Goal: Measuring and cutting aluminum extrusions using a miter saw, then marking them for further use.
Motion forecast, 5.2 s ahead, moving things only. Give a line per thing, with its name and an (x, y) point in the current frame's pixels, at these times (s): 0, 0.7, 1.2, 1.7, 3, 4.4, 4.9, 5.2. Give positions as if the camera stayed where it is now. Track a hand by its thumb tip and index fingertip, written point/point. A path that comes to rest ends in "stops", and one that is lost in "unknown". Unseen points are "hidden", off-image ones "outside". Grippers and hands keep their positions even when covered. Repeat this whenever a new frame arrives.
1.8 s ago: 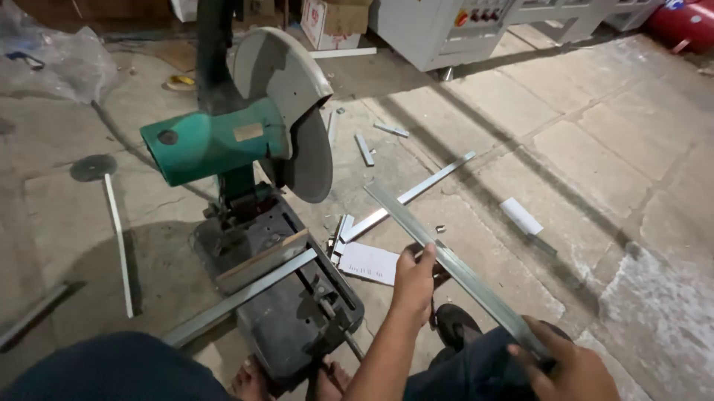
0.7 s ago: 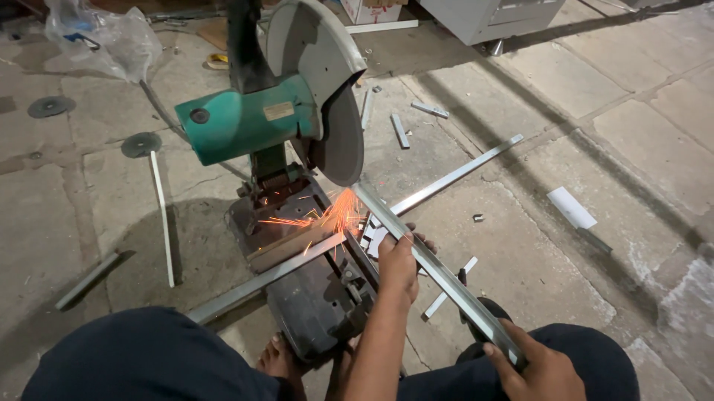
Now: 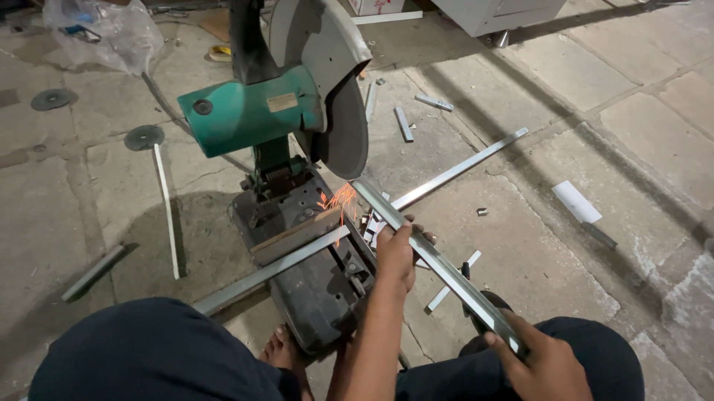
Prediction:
left hand: (408, 222)/(413, 219) (403, 220)/(406, 220) (395, 218)/(400, 217) (392, 215)/(399, 215) (388, 219)/(402, 219) (407, 219)/(405, 223) (412, 226)/(399, 219) (400, 218)/(397, 218)
right hand: (488, 336)/(506, 316) (477, 324)/(492, 302) (471, 324)/(487, 303) (471, 324)/(489, 303) (482, 334)/(501, 324) (501, 297)/(491, 323) (499, 297)/(502, 300) (490, 308)/(508, 303)

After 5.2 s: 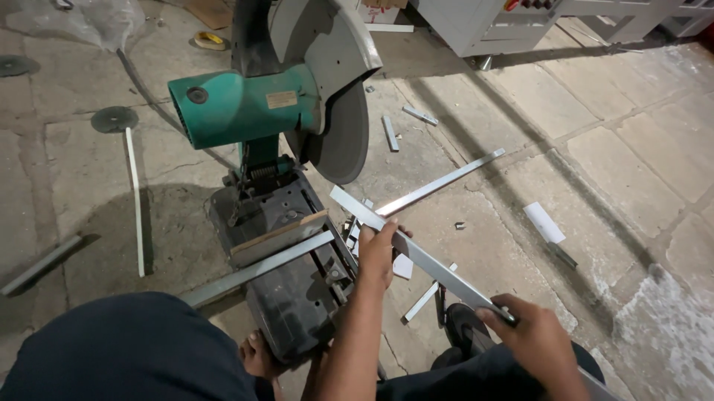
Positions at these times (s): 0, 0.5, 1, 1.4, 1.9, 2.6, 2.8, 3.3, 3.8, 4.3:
long silver metal channel: (457, 286) (451, 286) (477, 268) (485, 263) (481, 264) (516, 290) (550, 267) (491, 284) (505, 272) (505, 272)
long silver metal channel: (433, 186) (433, 186) (433, 186) (433, 186) (433, 186) (433, 186) (433, 186) (433, 186) (439, 176) (565, 142)
small black tape measure: (387, 229) (396, 223) (405, 217) (387, 210) (407, 214) (470, 238) (465, 240) (405, 237) (390, 247) (429, 243)
left hand: (395, 221)/(391, 220) (393, 223)/(395, 230) (401, 201)/(406, 192) (405, 200)/(399, 204) (431, 203)/(416, 213) (494, 233)/(484, 230) (483, 240)/(475, 239) (418, 233)/(416, 236) (399, 241)/(397, 248) (440, 240)/(433, 244)
right hand: (478, 311)/(493, 307) (477, 321)/(488, 311) (489, 295)/(501, 278) (505, 277)/(508, 264) (523, 291)/(508, 296) (572, 326)/(565, 346) (589, 291)/(582, 313) (498, 280)/(510, 281) (397, 197)/(394, 187) (557, 131)/(546, 122)

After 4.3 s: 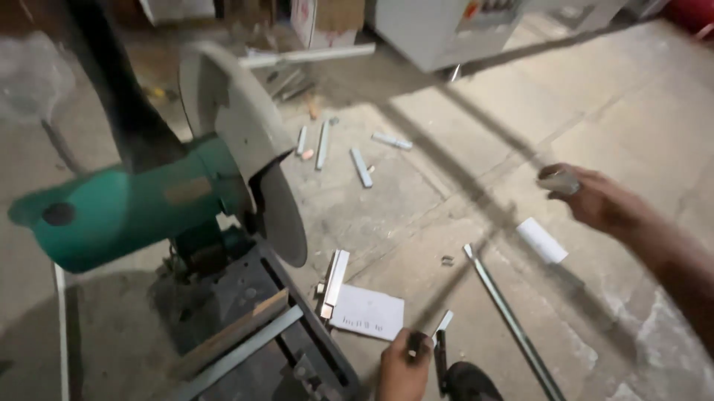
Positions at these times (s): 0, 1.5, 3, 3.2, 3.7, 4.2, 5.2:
long silver metal channel: (561, 183) (408, 396) (403, 400) (404, 400) (405, 394) (405, 397) (412, 400)
small black tape measure: (416, 344) (375, 369) (367, 364) hidden hidden hidden hidden
left hand: (429, 340)/(422, 344) (352, 354)/(355, 350) (349, 356)/(353, 342) (350, 353)/(355, 341) (352, 351)/(357, 340) stops
right hand: (555, 192)/(538, 180) outside outside outside outside outside outside

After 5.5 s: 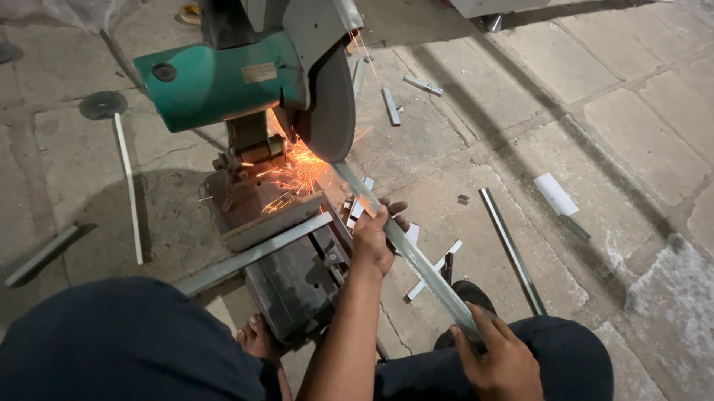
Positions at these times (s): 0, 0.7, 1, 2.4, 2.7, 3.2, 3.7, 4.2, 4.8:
long silver metal channel: (418, 264) (417, 264) (418, 264) (421, 266) (418, 266) (416, 268) (417, 262) (419, 271) (437, 263)
right hand: (453, 329)/(470, 300) (451, 333)/(470, 304) (452, 330)/(469, 304) (454, 332)/(469, 308) (451, 333)/(473, 314) (452, 335)/(470, 313) (455, 334)/(475, 316) (456, 339)/(475, 317) (483, 328)/(490, 302)

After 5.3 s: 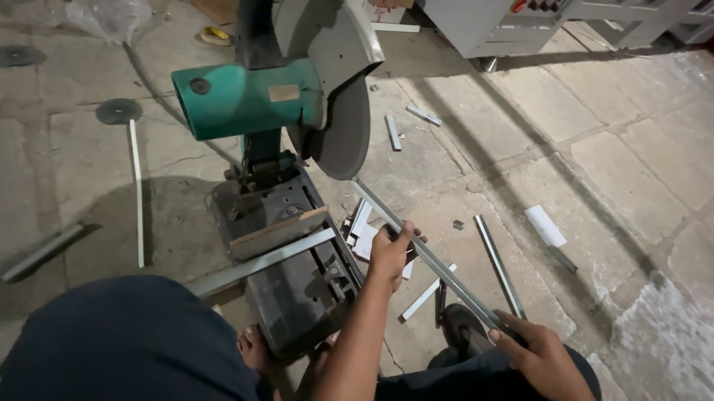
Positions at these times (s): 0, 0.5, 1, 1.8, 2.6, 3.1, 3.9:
long silver metal channel: (443, 273) (451, 264) (450, 265) (459, 265) (455, 266) (455, 267) (462, 266)
left hand: (410, 224)/(410, 227) (414, 219)/(412, 218) (408, 216)/(409, 218) (419, 218)/(409, 221) (419, 221)/(410, 224) (410, 221)/(413, 219) (424, 215)/(408, 219)
right hand: (494, 332)/(497, 322) (502, 318)/(502, 300) (496, 312)/(500, 296) (511, 306)/(503, 316) (497, 308)/(492, 301) (486, 315)/(488, 282) (505, 297)/(486, 302)

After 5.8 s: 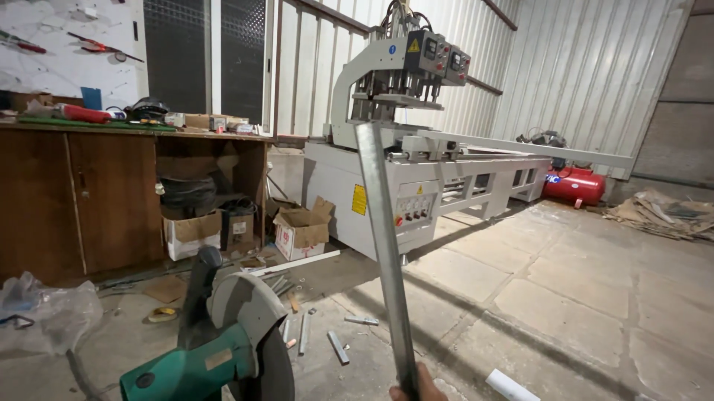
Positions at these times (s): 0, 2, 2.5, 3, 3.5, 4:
long silver metal channel: (388, 262) outside outside outside outside outside

